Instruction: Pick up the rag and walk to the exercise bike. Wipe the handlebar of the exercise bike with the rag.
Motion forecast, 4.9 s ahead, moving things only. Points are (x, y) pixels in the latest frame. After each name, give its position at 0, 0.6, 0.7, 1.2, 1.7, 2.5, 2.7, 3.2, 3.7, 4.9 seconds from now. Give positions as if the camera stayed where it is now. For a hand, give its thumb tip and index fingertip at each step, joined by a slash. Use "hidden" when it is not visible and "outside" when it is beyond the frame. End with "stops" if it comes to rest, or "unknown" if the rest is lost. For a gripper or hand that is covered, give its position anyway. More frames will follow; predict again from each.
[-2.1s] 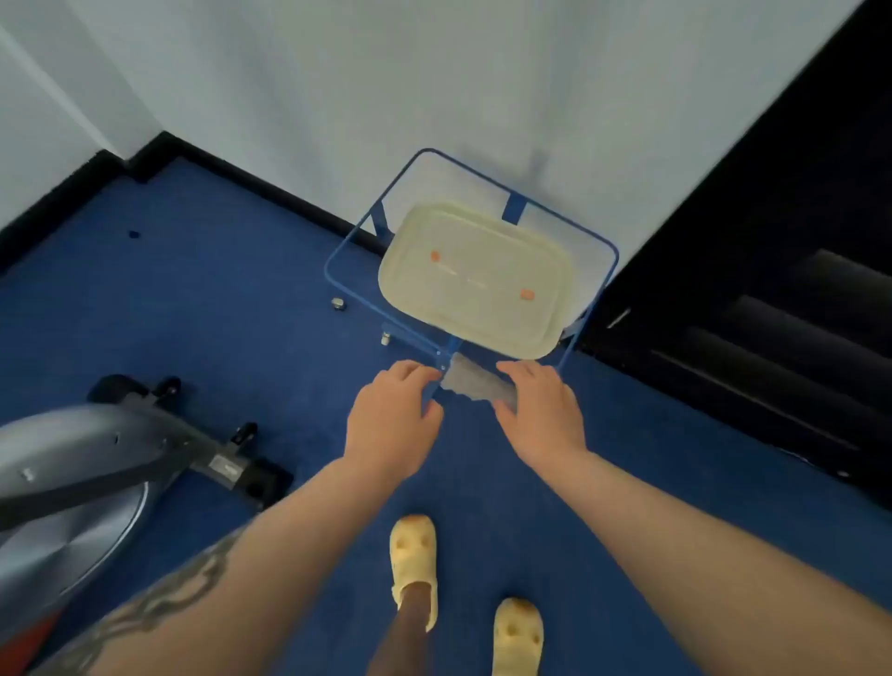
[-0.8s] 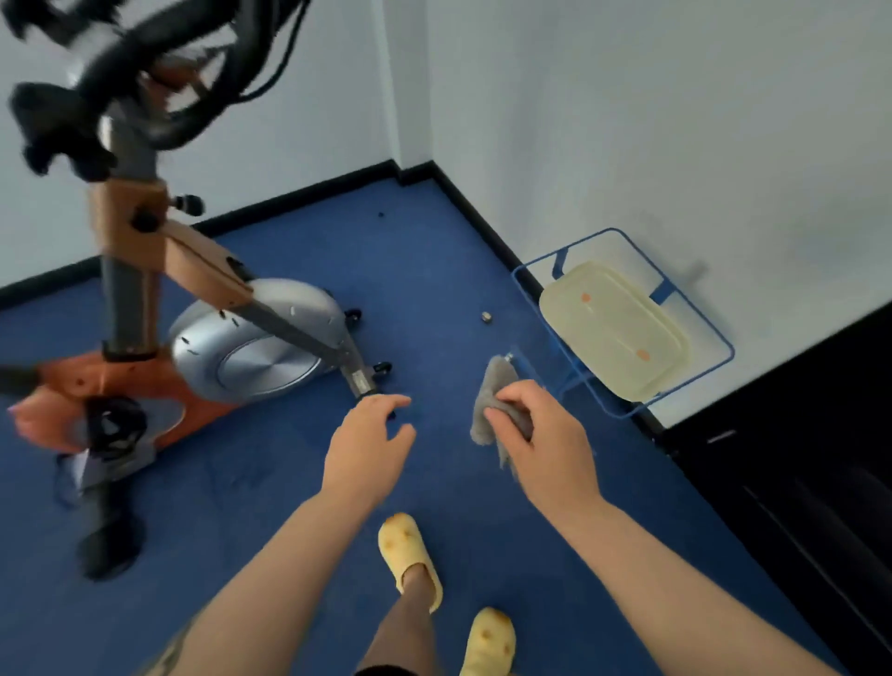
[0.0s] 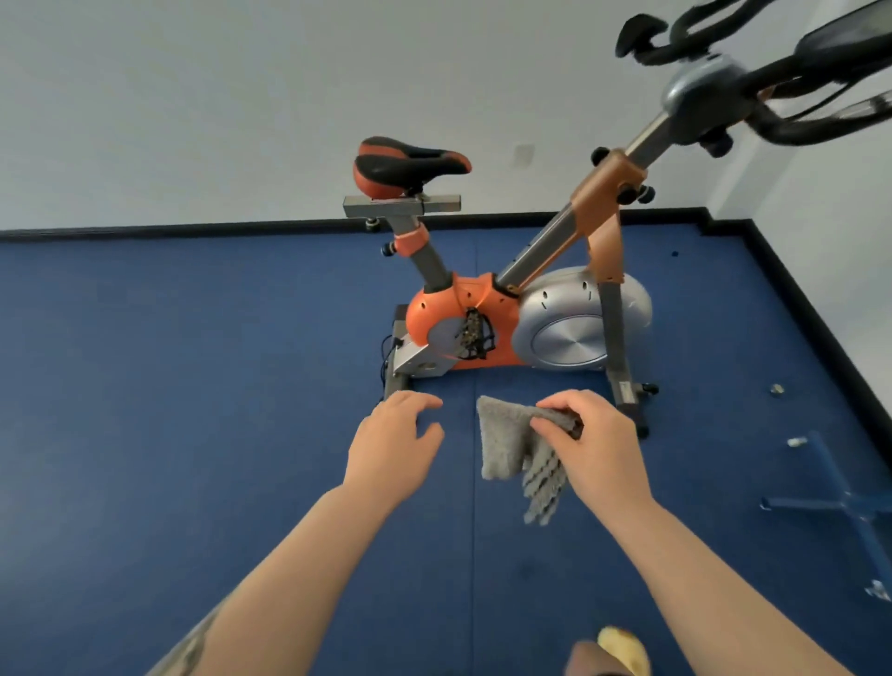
gray cloth rag: (521, 449) (364, 319) (342, 297) (266, 220) (282, 164) (391, 90) (408, 81) (477, 65) (557, 32) (626, 20)
left hand: (431, 419)/(441, 397) (302, 318)/(313, 307) (292, 295)/(301, 284) (233, 215)/(248, 210) (273, 157)/(284, 156) (385, 83)/(397, 85) (412, 73)/(424, 76) (492, 55)/(503, 57) (574, 21)/(587, 19) (644, 19)/(647, 8)
right hand: (537, 424)/(538, 416) (364, 305)/(366, 301) (341, 283)/(344, 279) (270, 212)/(271, 208) (289, 155)/(290, 153) (395, 92)/(393, 87) (416, 81)/(415, 76) (486, 64)/(483, 61) (571, 24)/(568, 25) (638, 13)/(648, 13)

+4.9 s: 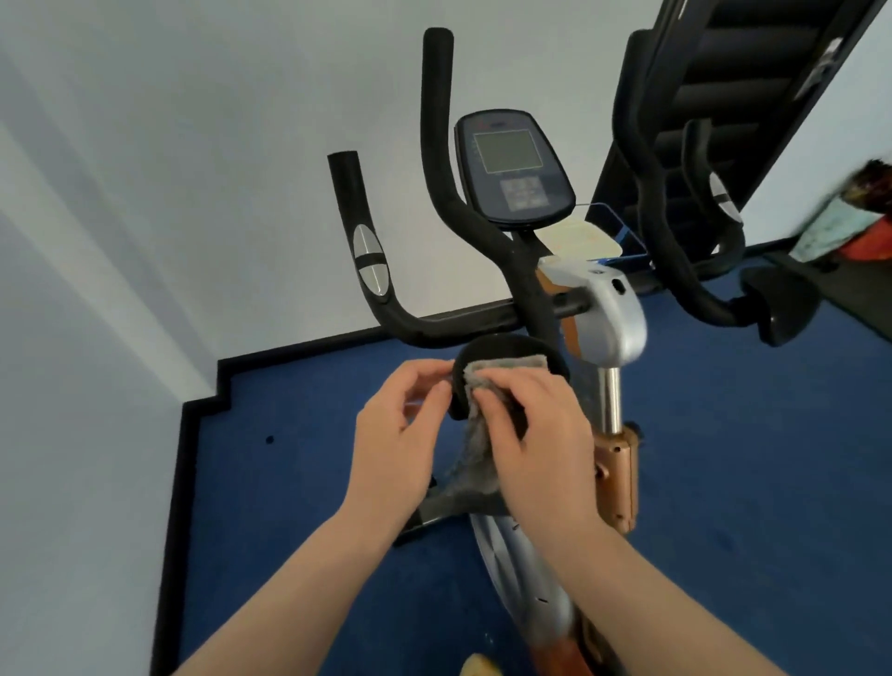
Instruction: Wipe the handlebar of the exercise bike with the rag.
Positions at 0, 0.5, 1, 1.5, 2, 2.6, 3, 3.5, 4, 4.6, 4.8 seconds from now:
gray cloth rag: (485, 415) (475, 428) (489, 435) (473, 424) (489, 422) (509, 373) (516, 371) (539, 368) (530, 364) (503, 367) (498, 368)
left hand: (444, 383)/(465, 369) (440, 381)/(464, 370) (443, 374)/(464, 360) (465, 378)/(471, 367) stops
right hand: (482, 386)/(475, 368) (466, 398)/(467, 349) (478, 403)/(468, 367) (480, 371)/(475, 344) (494, 378)/(486, 354) (500, 364)/(483, 322) (502, 347)/(483, 315) (530, 348)/(518, 314) (528, 352)/(515, 324) (504, 341)/(485, 315) (497, 348)/(475, 323)

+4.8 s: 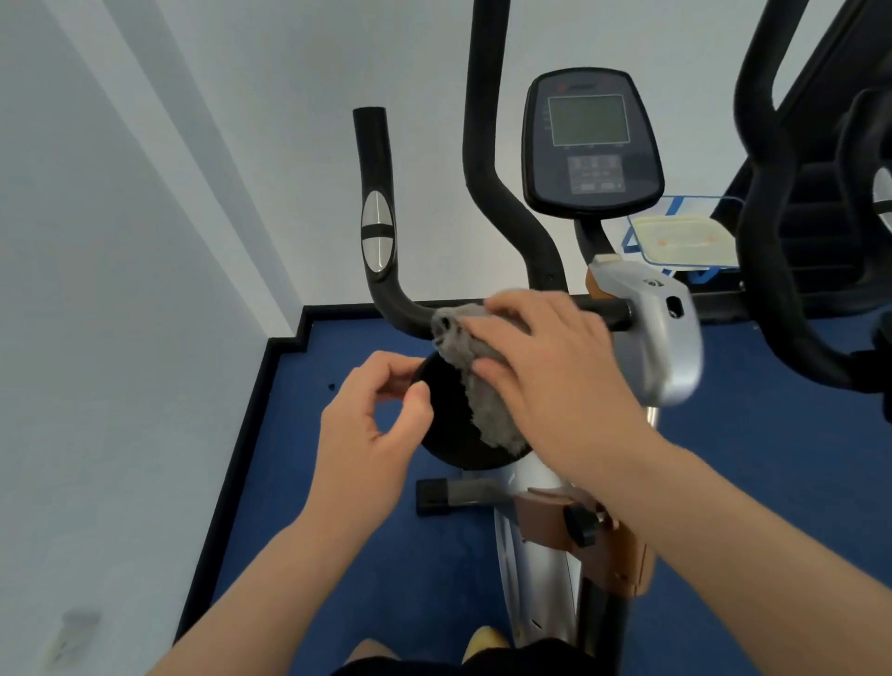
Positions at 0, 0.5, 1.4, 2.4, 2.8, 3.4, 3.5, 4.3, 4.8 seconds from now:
gray cloth rag: (477, 378) (481, 380) (473, 378) (472, 392) (484, 399) (490, 377) (478, 369) (494, 377) (480, 364)
left hand: (424, 384)/(444, 377) (424, 386)/(443, 371) (421, 387)/(441, 371) (405, 363)/(438, 371) (415, 364)/(439, 373) stops
right hand: (477, 355)/(465, 320) (485, 366)/(458, 326) (461, 378)/(458, 336) (483, 402)/(479, 391) (502, 403)/(495, 399) (509, 388)/(498, 344) (496, 366)/(490, 323) (501, 380)/(509, 338) (493, 347)/(501, 325)

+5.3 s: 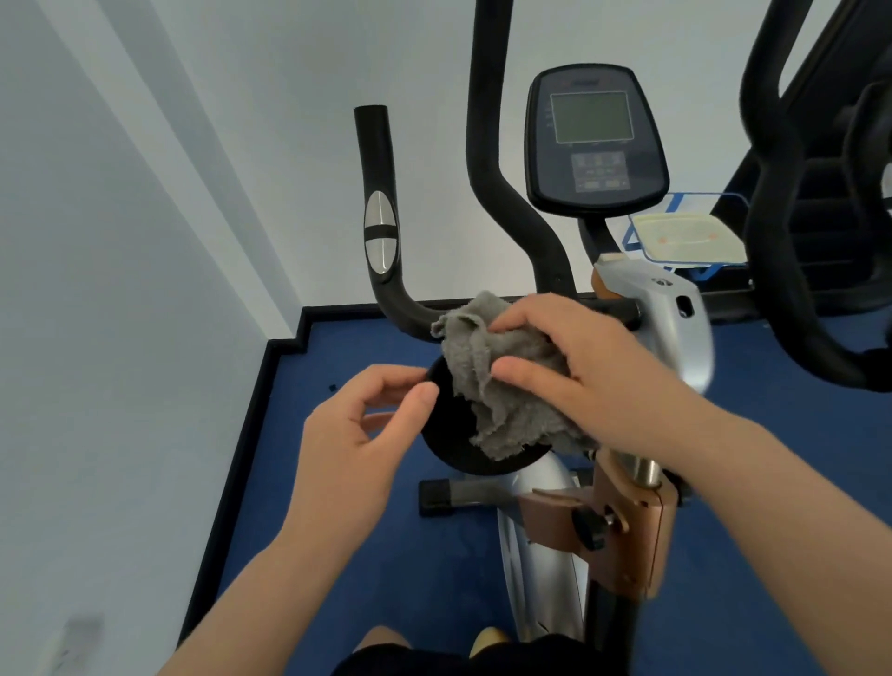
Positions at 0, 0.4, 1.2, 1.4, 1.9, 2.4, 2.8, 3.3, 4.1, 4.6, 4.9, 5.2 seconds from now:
gray cloth rag: (502, 379) (472, 395) (477, 371) (479, 371) (506, 361) (505, 396) (503, 403) (497, 416) (481, 425) (486, 422) (516, 413) (503, 409)
left hand: (436, 382)/(444, 379) (432, 391)/(439, 382) (432, 390)/(441, 384) (429, 390)/(439, 389) (516, 383)/(508, 321) (487, 380)/(500, 381) (485, 348)/(485, 320) (482, 378)/(482, 379) (431, 352)/(460, 349) (433, 350)/(463, 350) (433, 357)/(458, 354) (433, 357)/(458, 356)
right hand: (489, 360)/(476, 327) (447, 354)/(436, 326) (496, 361)/(487, 320) (513, 380)/(502, 360) (500, 357)/(502, 322) (503, 406)/(513, 389) (514, 364)/(527, 311) (497, 326)/(490, 313) (502, 353)/(499, 330) (501, 343)/(512, 339) (524, 337)/(498, 339) (518, 326)/(520, 300)

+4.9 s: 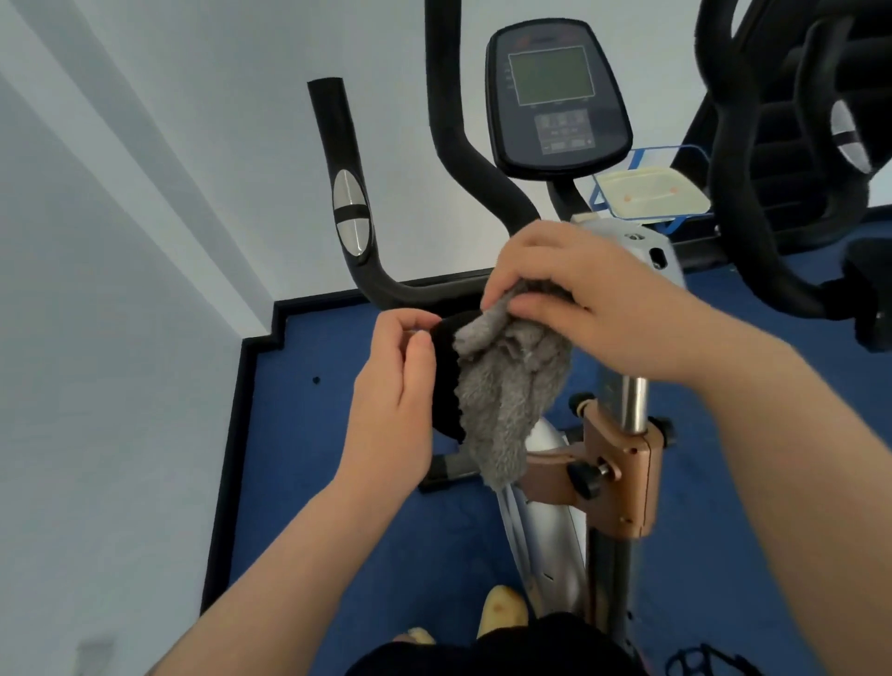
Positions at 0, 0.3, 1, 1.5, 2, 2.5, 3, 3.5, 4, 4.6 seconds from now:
gray cloth rag: (509, 379) (495, 378) (493, 388) (481, 379) (482, 386) (486, 382) (492, 400) (494, 401) (498, 399) (485, 387)
left hand: (420, 335)/(445, 329) (421, 334)/(445, 331) (417, 332)/(441, 326) (417, 333)/(446, 332) (416, 336)/(445, 335) (416, 336)/(447, 335) (416, 336)/(444, 334) (412, 361)/(438, 327) stops
right hand: (508, 305)/(483, 309) (500, 295)/(500, 268) (494, 324)/(500, 315) (479, 309)/(486, 307) (470, 316)/(467, 301) (498, 350)/(483, 307) (472, 334)/(478, 323) (463, 364)/(463, 336) (481, 367)/(479, 354) (492, 352)/(477, 315)

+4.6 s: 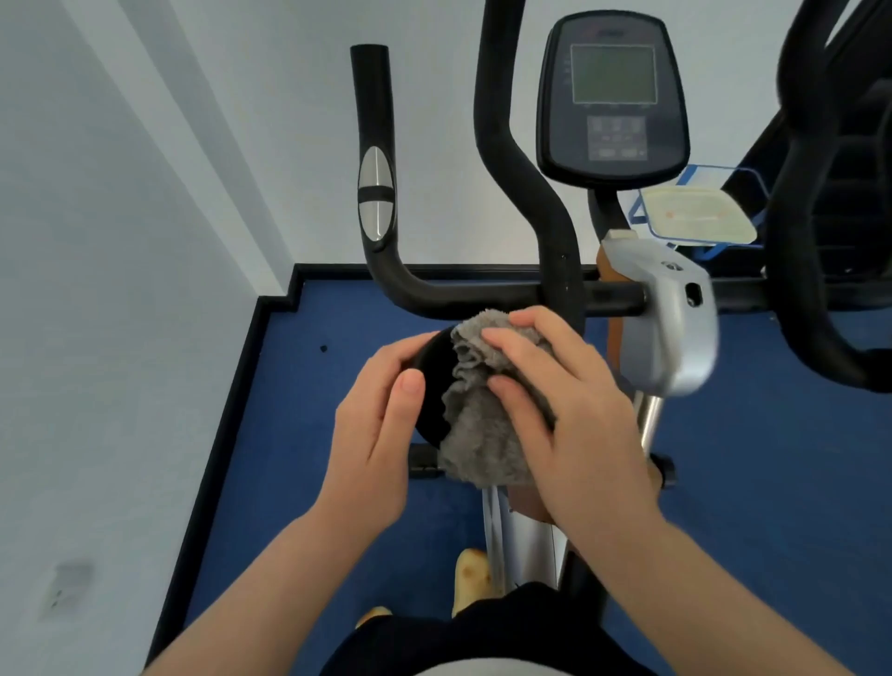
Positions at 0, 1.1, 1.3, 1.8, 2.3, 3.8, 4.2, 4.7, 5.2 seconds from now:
gray cloth rag: (485, 404) (471, 394) (480, 400) (472, 391) (480, 399) (483, 403) (500, 388) (493, 377) (496, 381)
right hand: (498, 369)/(489, 327) (470, 313)/(450, 286) (507, 351)/(479, 312) (497, 317)/(476, 287) (519, 359)/(499, 312) (485, 388)/(476, 355) (503, 354)/(495, 299) (490, 321)/(502, 312) (496, 353)/(490, 309)

